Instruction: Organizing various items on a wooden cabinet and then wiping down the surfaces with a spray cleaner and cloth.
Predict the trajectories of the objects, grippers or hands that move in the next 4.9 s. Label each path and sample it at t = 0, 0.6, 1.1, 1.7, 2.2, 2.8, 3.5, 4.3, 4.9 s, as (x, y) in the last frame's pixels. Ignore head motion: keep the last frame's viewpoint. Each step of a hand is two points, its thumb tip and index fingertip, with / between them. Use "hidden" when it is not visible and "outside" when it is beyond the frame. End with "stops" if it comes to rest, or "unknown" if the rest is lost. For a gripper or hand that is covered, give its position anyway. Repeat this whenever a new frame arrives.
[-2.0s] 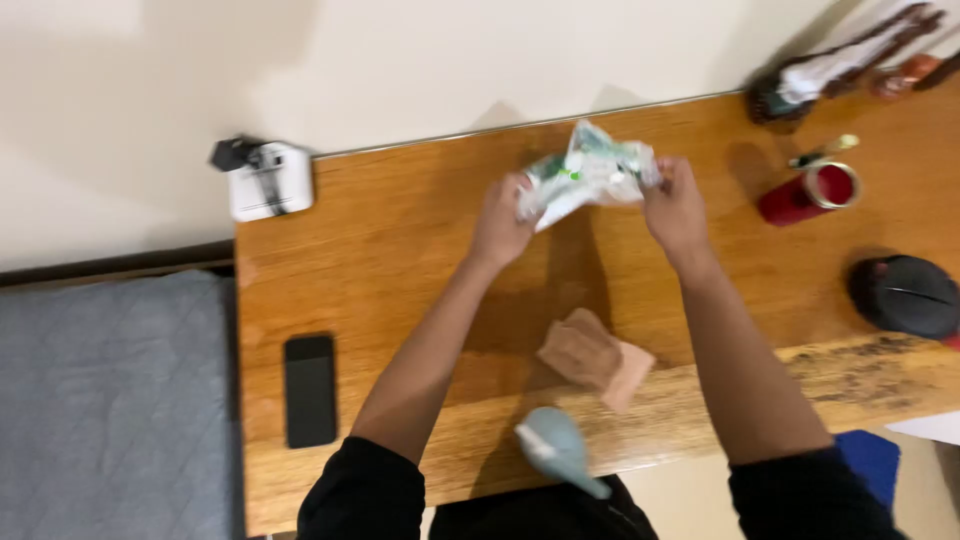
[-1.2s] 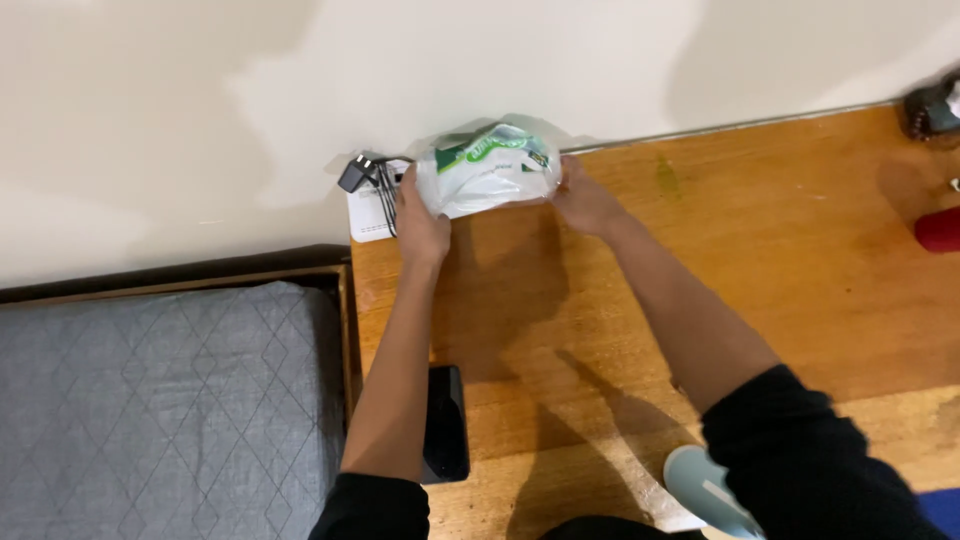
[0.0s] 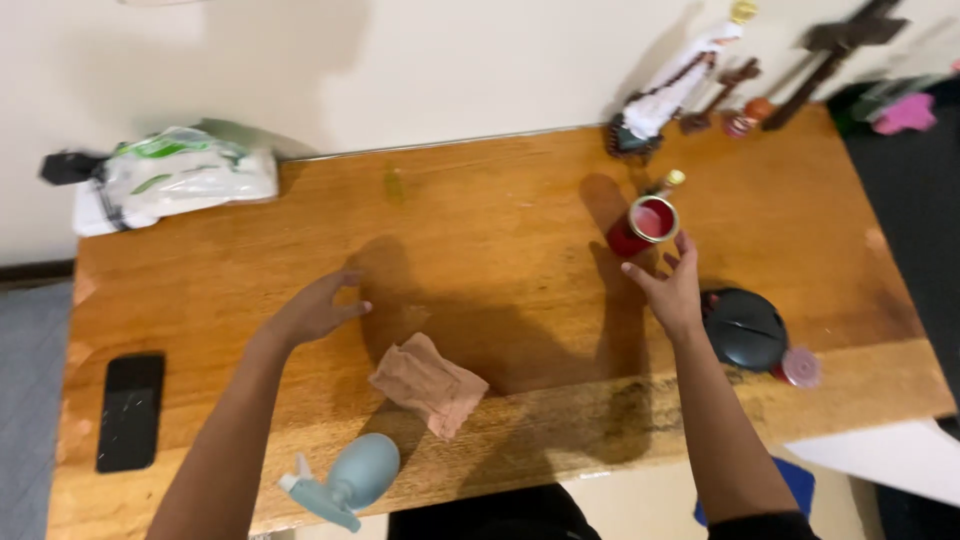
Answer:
red tumbler: (642, 226) (427, 175) (318, 155) (486, 135) (480, 134) (487, 135) (478, 127) stops
small bottle with yellow cap: (663, 186) (663, 186) (663, 186) (663, 186) (663, 186) (656, 160) (450, 161) (430, 137) (427, 133)
left hand: (367, 307)/(355, 275) (376, 300)/(346, 262) (374, 296)/(347, 262) (387, 304)/(358, 263) (465, 202)/(431, 169) (508, 156)/(461, 132) (440, 179)/(426, 162) (442, 146)/(415, 136) (438, 148)/(410, 135)
right hand: (630, 264)/(679, 233) (407, 198)/(440, 160) (300, 179)/(342, 143) (464, 158)/(497, 122) (703, 208)/(703, 211) (629, 164)/(639, 159) (436, 168)/(443, 142) (539, 227)/(536, 215) (543, 229)/(538, 219)

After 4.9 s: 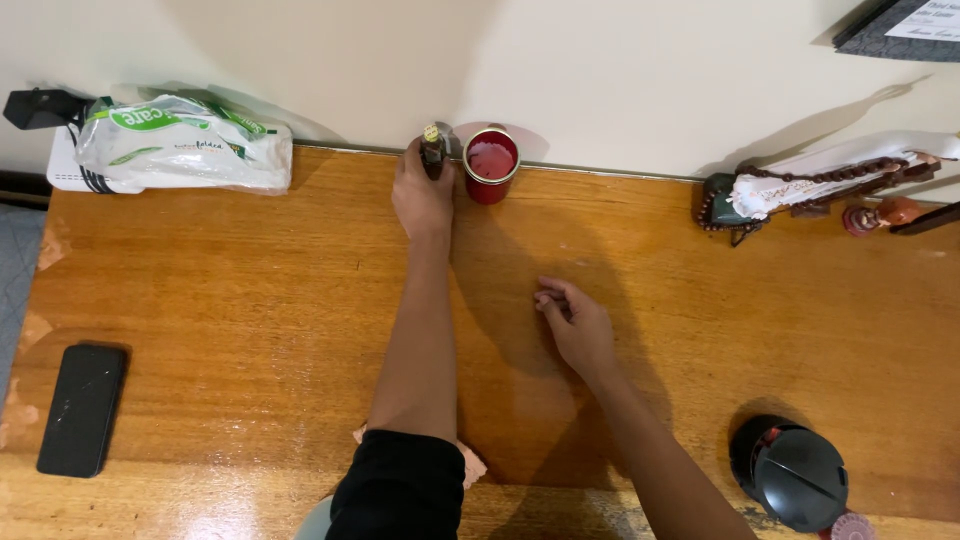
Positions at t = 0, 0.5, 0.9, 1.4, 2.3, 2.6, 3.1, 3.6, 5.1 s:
small bottle with yellow cap: (432, 148) (430, 142) (430, 140) (413, 125) stops
white crowned Mary statue: (818, 185) (818, 185) (818, 185) (818, 185) (818, 185) (818, 185) (729, 185) (572, 171) (667, 138)
left hand: (447, 161)/(418, 138) (444, 157)/(413, 137) (446, 154)/(413, 133) (483, 266)/(470, 251) (693, 327)/(680, 291) (724, 275)/(679, 221) (719, 238)/(669, 199) (570, 232)/(522, 205) (818, 207)/(778, 191)
right hand: (543, 298)/(543, 281) (542, 296)/(541, 279) (542, 294)/(543, 278) (534, 324)/(538, 293) (785, 387)/(797, 355) (789, 283)/(811, 237) (744, 225)/(774, 189) (576, 200)/(597, 163) outside

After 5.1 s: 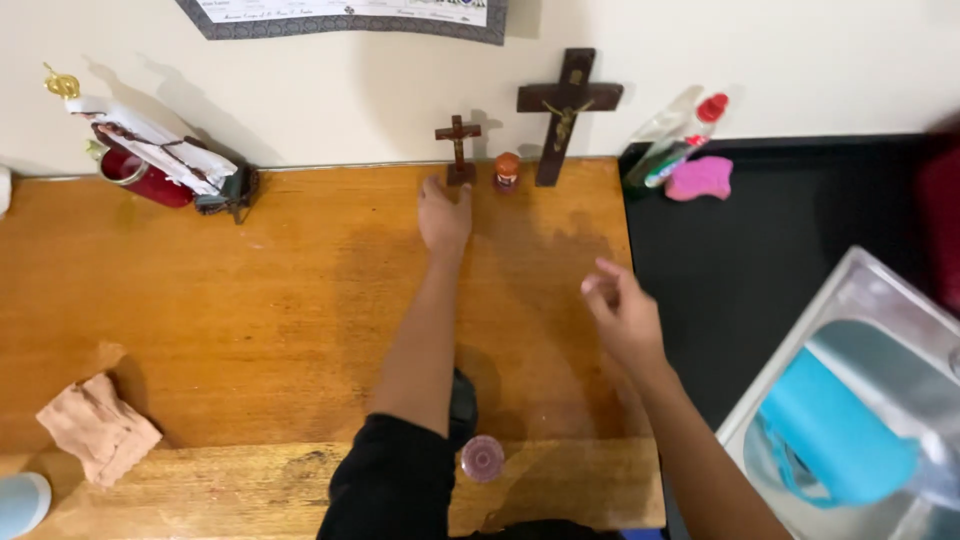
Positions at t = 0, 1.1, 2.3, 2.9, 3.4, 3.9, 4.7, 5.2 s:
small wooden cross: (459, 147) (293, 172) (286, 165) (288, 164) (303, 150) stops
large dark wooden crucifix: (566, 114) (445, 140) (365, 140) (374, 142) (363, 130) stops
small orange-headed figurine: (507, 171) (507, 171) (507, 171) (507, 171) (507, 171) (507, 171) (446, 210) (320, 211)
left hand: (468, 187)/(437, 179) (316, 185)/(300, 178) (305, 178)/(294, 178) (307, 177)/(293, 175) (346, 240)/(315, 224) (524, 206)/(509, 184) (472, 209)/(445, 211) (337, 215)/(308, 208)
right hand: (586, 286)/(601, 262) (402, 150)/(426, 152) (317, 146)/(350, 158) (316, 157)/(363, 143) (426, 218)/(461, 208) (578, 259)/(586, 237) (599, 275)/(605, 254) (600, 272)/(606, 250)

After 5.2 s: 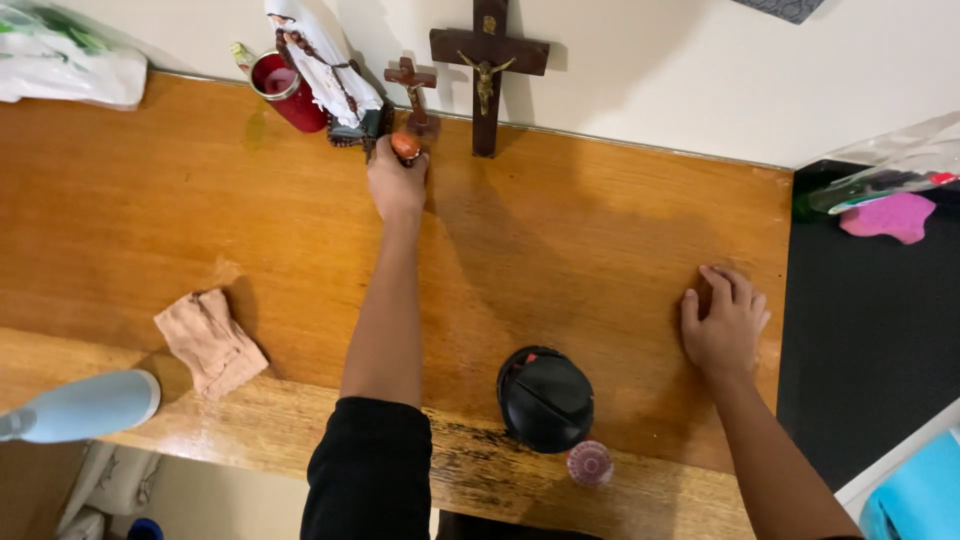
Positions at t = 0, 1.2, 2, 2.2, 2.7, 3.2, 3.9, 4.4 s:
small orange-headed figurine: (405, 147) (408, 97) (408, 97) (408, 97) (408, 97) (408, 97) (408, 97) hidden
light blue spray bottle: (81, 407) (81, 407) (81, 407) (81, 407) (80, 341) (221, 461) (226, 469) (262, 488)
peach cloth: (211, 342) (211, 342) (211, 342) (211, 342) (211, 342) (211, 342) (148, 343) (123, 358)
left hand: (425, 157)/(397, 141) (471, 391)/(460, 375) (333, 449)/(321, 435) (85, 384)/outside (67, 305)/(21, 278) (192, 426)/(195, 416) (199, 445)/(171, 433) (238, 464)/(210, 445)
right hand: (690, 293)/(704, 272) (687, 279)/(701, 258) (418, 526)/(413, 494) (364, 437)/(372, 394) (353, 427)/(361, 385) (181, 326)/(175, 285) (149, 363)/(123, 321) (105, 342)/(139, 330)

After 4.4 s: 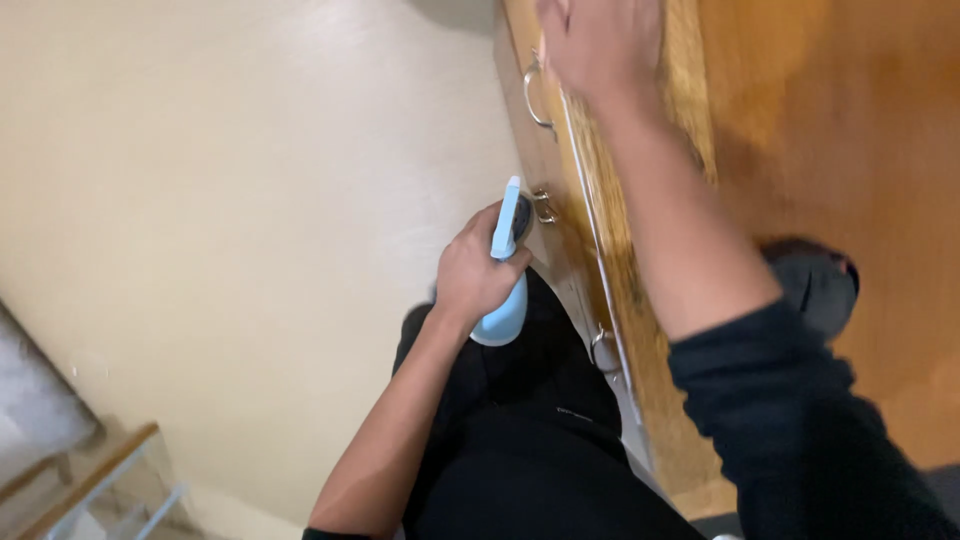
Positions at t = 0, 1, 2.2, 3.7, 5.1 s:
light blue spray bottle: (502, 285) (523, 327) (572, 229) (498, 290) (464, 304)
peach cloth: (546, 45) (712, 268) (758, 336) stops
small red jar with pink lid: (713, 465) (713, 465) (793, 157) hidden hidden
black lidded container: (813, 288) (813, 288) (813, 288) (813, 288) (945, 75)
left hand: (523, 255)/(507, 205) (555, 304)/(550, 252) (625, 213)/(640, 151) (530, 289)/(536, 227) (500, 294)/(500, 242)
right hand: (549, 6)/(563, 25) (677, 288)/(733, 247) (800, 145)/(886, 124) (681, 259)/(756, 230) (885, 96)/outside

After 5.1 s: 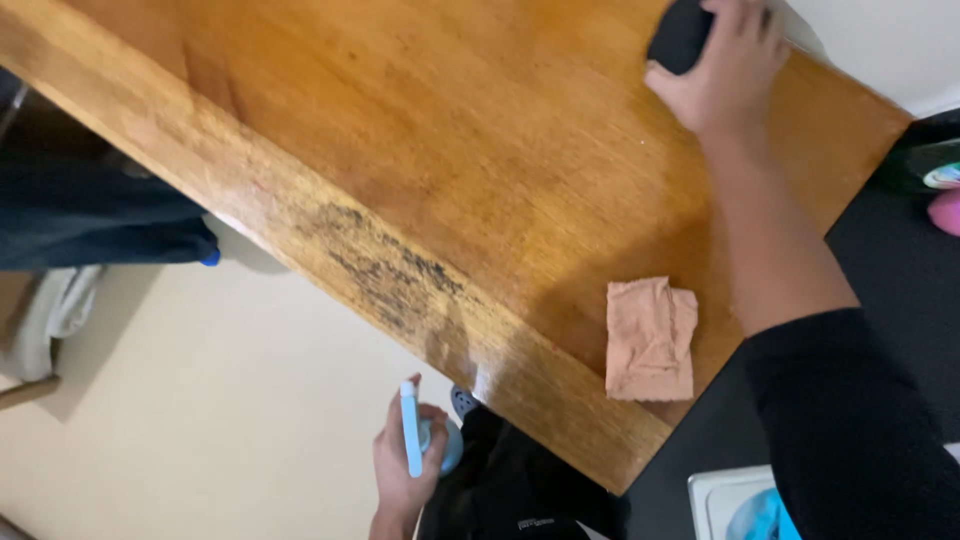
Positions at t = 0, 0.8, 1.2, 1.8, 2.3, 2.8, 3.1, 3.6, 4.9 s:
light blue spray bottle: (429, 436) (431, 454) (414, 518) outside outside outside outside outside outside
peach cloth: (651, 339) (651, 339) (659, 365) (619, 438) outside outside outside (474, 400) (398, 334)
black lidded container: (687, 33) (679, 71) (679, 71) hidden hidden hidden hidden hidden hidden
left hand: (436, 425)/(412, 377) (449, 441)/(431, 399) (437, 504)/(419, 462) outside outside/(488, 519) outside/(514, 521) outside/(442, 517) outside outside
right hand: (661, 67)/outside (624, 183)/(657, 129) (616, 360)/(656, 319) (629, 420)/(634, 380) outside outside outside (519, 386)/(481, 361) (454, 321)/(426, 296)

